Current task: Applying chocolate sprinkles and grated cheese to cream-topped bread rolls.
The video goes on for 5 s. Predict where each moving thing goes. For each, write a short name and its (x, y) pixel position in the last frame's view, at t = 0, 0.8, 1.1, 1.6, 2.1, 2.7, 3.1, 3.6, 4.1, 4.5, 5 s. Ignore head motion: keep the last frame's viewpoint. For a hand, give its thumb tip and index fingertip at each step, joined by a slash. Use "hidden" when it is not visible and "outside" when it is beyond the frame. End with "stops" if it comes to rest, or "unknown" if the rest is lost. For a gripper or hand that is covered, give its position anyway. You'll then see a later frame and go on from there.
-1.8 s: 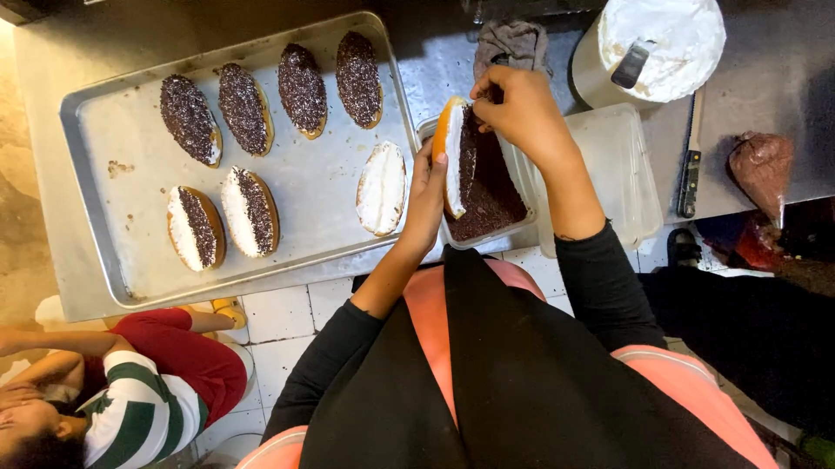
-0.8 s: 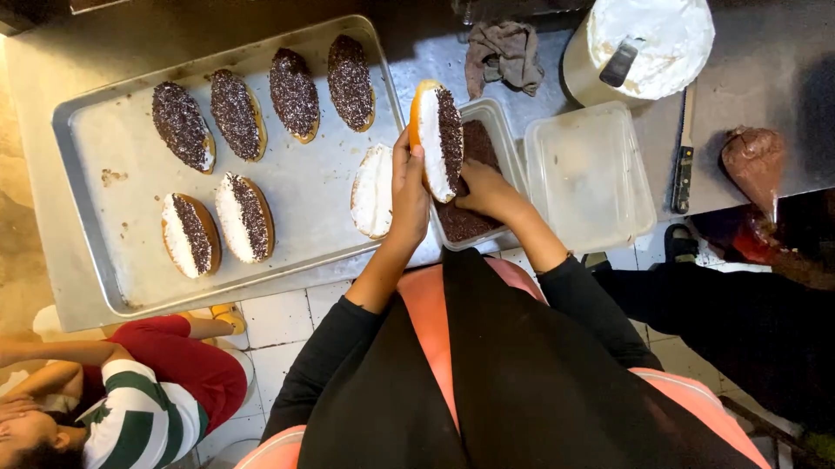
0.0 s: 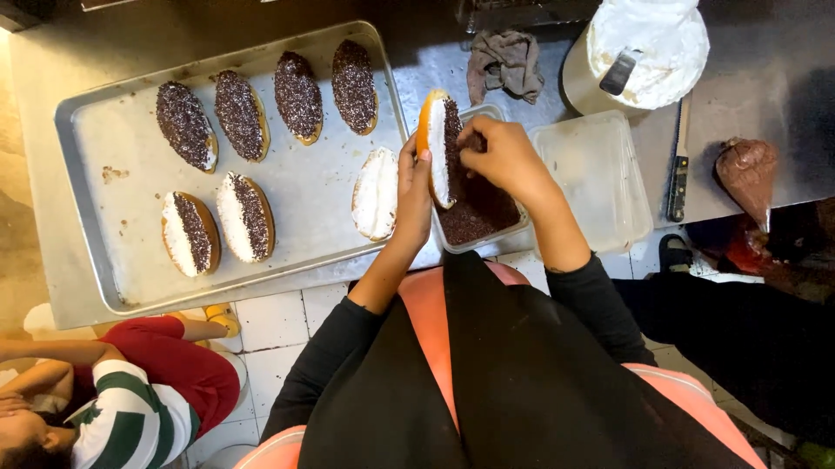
cream-topped bread roll: (440, 149) (448, 152) (446, 151) (432, 147) (441, 151) (437, 153) (440, 157) (322, 188) (322, 206) (301, 207) (301, 207)
cream-topped bread roll: (374, 194) (374, 194) (374, 194) (374, 194) (374, 194) (374, 194) (374, 194) (374, 194) (374, 194) (374, 194) (393, 199)
left hand: (425, 153)/(420, 130) (429, 156)/(432, 136) (434, 152)/(427, 128) (401, 146)/(411, 129) (421, 148)/(422, 134) (430, 153)/(422, 136) (426, 154)/(422, 141) (295, 184)/(311, 177) (295, 198)/(293, 201) (336, 196)/(321, 177) (371, 180)/(379, 184)
right hand: (460, 162)/(460, 147) (481, 119)/(472, 103) (486, 137)/(477, 125) (458, 210)/(456, 166) (475, 169)/(478, 151) (483, 171)/(481, 154) (486, 180)/(484, 162) (474, 185)/(471, 167) (454, 191)/(455, 161) (458, 195)/(459, 173) (462, 193)/(464, 180)

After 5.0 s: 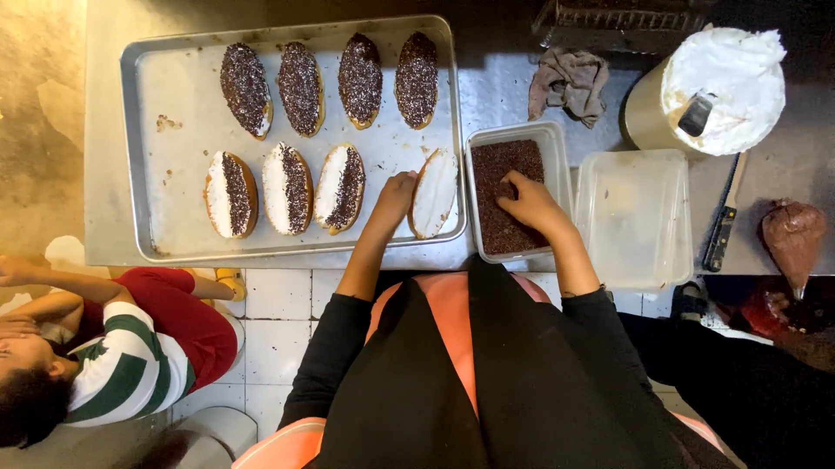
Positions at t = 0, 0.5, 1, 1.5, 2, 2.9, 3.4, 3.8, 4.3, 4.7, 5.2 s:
cream-topped bread roll: (433, 193) (436, 193) (416, 158) (494, 135) (507, 152) (510, 159) (501, 149) stops
left hand: (414, 170)/(419, 177) (418, 178)/(423, 179) (382, 155)/(397, 146) (463, 135)/(469, 126) (485, 152)/(489, 142) (491, 162)/(490, 150) (479, 155)/(480, 140) stops
right hand: (502, 200)/(505, 188) (509, 182)/(505, 179) (520, 165)/(510, 166) (529, 167)/(519, 169) (541, 138)/(532, 133) (553, 122)/(540, 114) (543, 164)/(526, 148) (499, 209)/(505, 170) (519, 164)/(528, 145) (532, 162)/(534, 137) (504, 196)/(505, 176)

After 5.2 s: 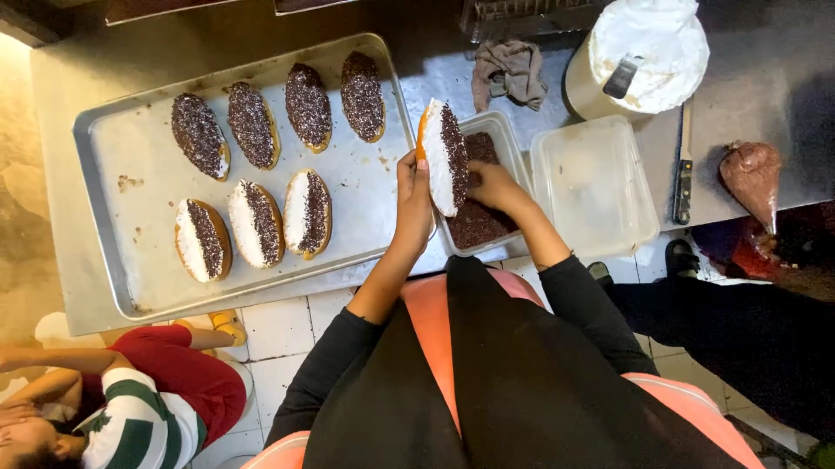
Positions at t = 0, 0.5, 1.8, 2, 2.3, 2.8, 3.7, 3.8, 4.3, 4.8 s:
right hand: (468, 195)/(466, 175) (477, 139)/(477, 130) (478, 189)/(477, 155) (459, 202)/(461, 161) (472, 178)/(470, 164) (469, 150)/(466, 144) (468, 206)/(465, 168) (466, 207)/(462, 171) (488, 147)/(485, 139) (472, 170)/(457, 132)

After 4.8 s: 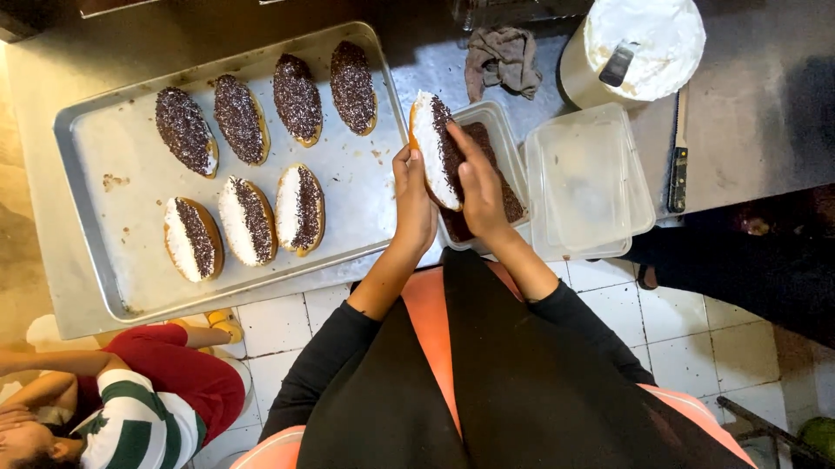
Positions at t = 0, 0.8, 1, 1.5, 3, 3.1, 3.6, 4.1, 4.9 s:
cream-topped bread roll: (436, 150) (444, 151) (434, 150) (371, 177) (358, 173) (349, 159) stops
plastic tub of chocolate sprinkles: (479, 176) (479, 176) (479, 176) (479, 176) (479, 176) (479, 176) (479, 176) (479, 176) (453, 162)
translucent plastic lid: (588, 179) (588, 179) (588, 179) (588, 179) (581, 177) (583, 174) (468, 157) (462, 151) (455, 156)
left hand: (410, 153)/(416, 143) (443, 155)/(431, 144) (414, 154)/(413, 145) (332, 174)/(352, 164) (380, 195)/(382, 174) (380, 195)/(383, 175) (406, 168)/(401, 140) (424, 169)/(400, 130) (417, 143)/(404, 152)
right hand: (466, 163)/(450, 124) (491, 142)/(481, 127) (482, 152)/(474, 127) (479, 166)/(459, 143) (596, 228)/(623, 220) (603, 235)/(630, 225) (524, 205)/(541, 182) (522, 199)/(526, 171) (499, 212)/(518, 192)

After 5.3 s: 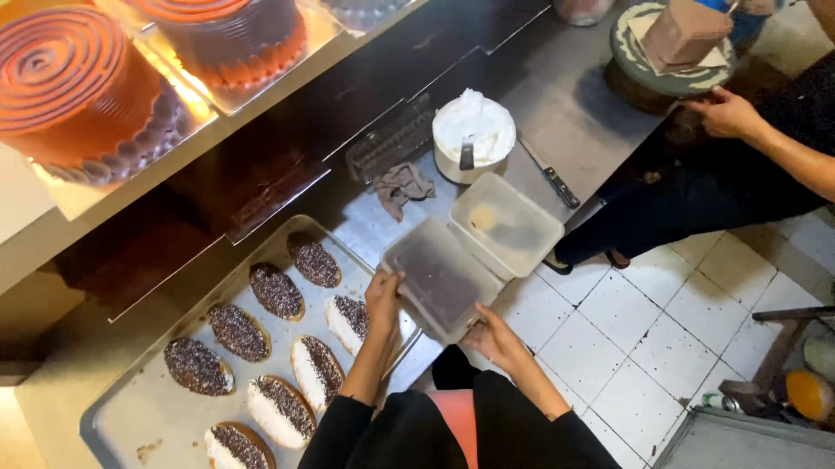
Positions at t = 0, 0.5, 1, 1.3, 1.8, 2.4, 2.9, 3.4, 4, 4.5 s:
plastic tub of chocolate sprinkles: (440, 281) (468, 317) (561, 385) (561, 361) (549, 284) hidden hidden hidden hidden hidden
translucent plastic lid: (438, 278) (463, 313) (553, 380) (553, 356) (541, 286) hidden hidden hidden hidden hidden
clear plastic cheese tub: (504, 229) (504, 229) (504, 229) (504, 229) (504, 229) (522, 178) (516, 178) (504, 191) (475, 230) (471, 239)
translucent plastic lid: (506, 223) (506, 223) (506, 223) (506, 223) (506, 223) (520, 180) (515, 178) (503, 189) (475, 229) (470, 237)
left hand: (402, 274)/(396, 284) (428, 321)/(418, 338) (508, 382)/(502, 373) (501, 383)/(492, 374) (500, 314)/(499, 308) (539, 224)/(540, 219) (538, 221)/(531, 215) (540, 225)/(535, 224) (478, 176)/(464, 172) (484, 177)/(468, 177)
right hand: (474, 297)/(470, 307) (510, 335)/(485, 326) (588, 431)/(567, 410) (585, 398)/(569, 384) (564, 295)/(551, 293) (541, 209)/(534, 214) (564, 209)/(564, 212) (536, 182)/(538, 170) (509, 228)/(518, 223) (506, 233)/(512, 230)

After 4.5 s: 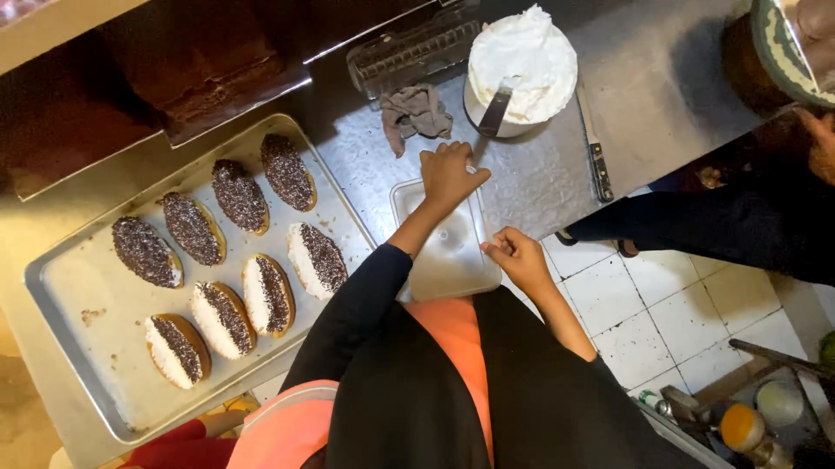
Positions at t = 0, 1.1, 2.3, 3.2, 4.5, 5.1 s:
translucent plastic lid: (445, 238) (564, 220) (523, 187) stops
small metal hand grater: hidden (457, 250) (465, 250) (293, 264) (318, 259) (312, 257)
block of cheese: (467, 203) (467, 203) (467, 203) (439, 224) (324, 266) (324, 262)
left hand: (488, 173)/(471, 164) (446, 220)/(451, 214) (422, 240)/(444, 223) (309, 320)/(309, 314) (334, 302)/(328, 289) (326, 303)/(325, 288)
right hand: (486, 249)/(495, 248) (607, 230)/(606, 224) (487, 250)/(481, 240) (449, 250)/(434, 207) (305, 262)/(321, 247) (304, 258)/(323, 244)

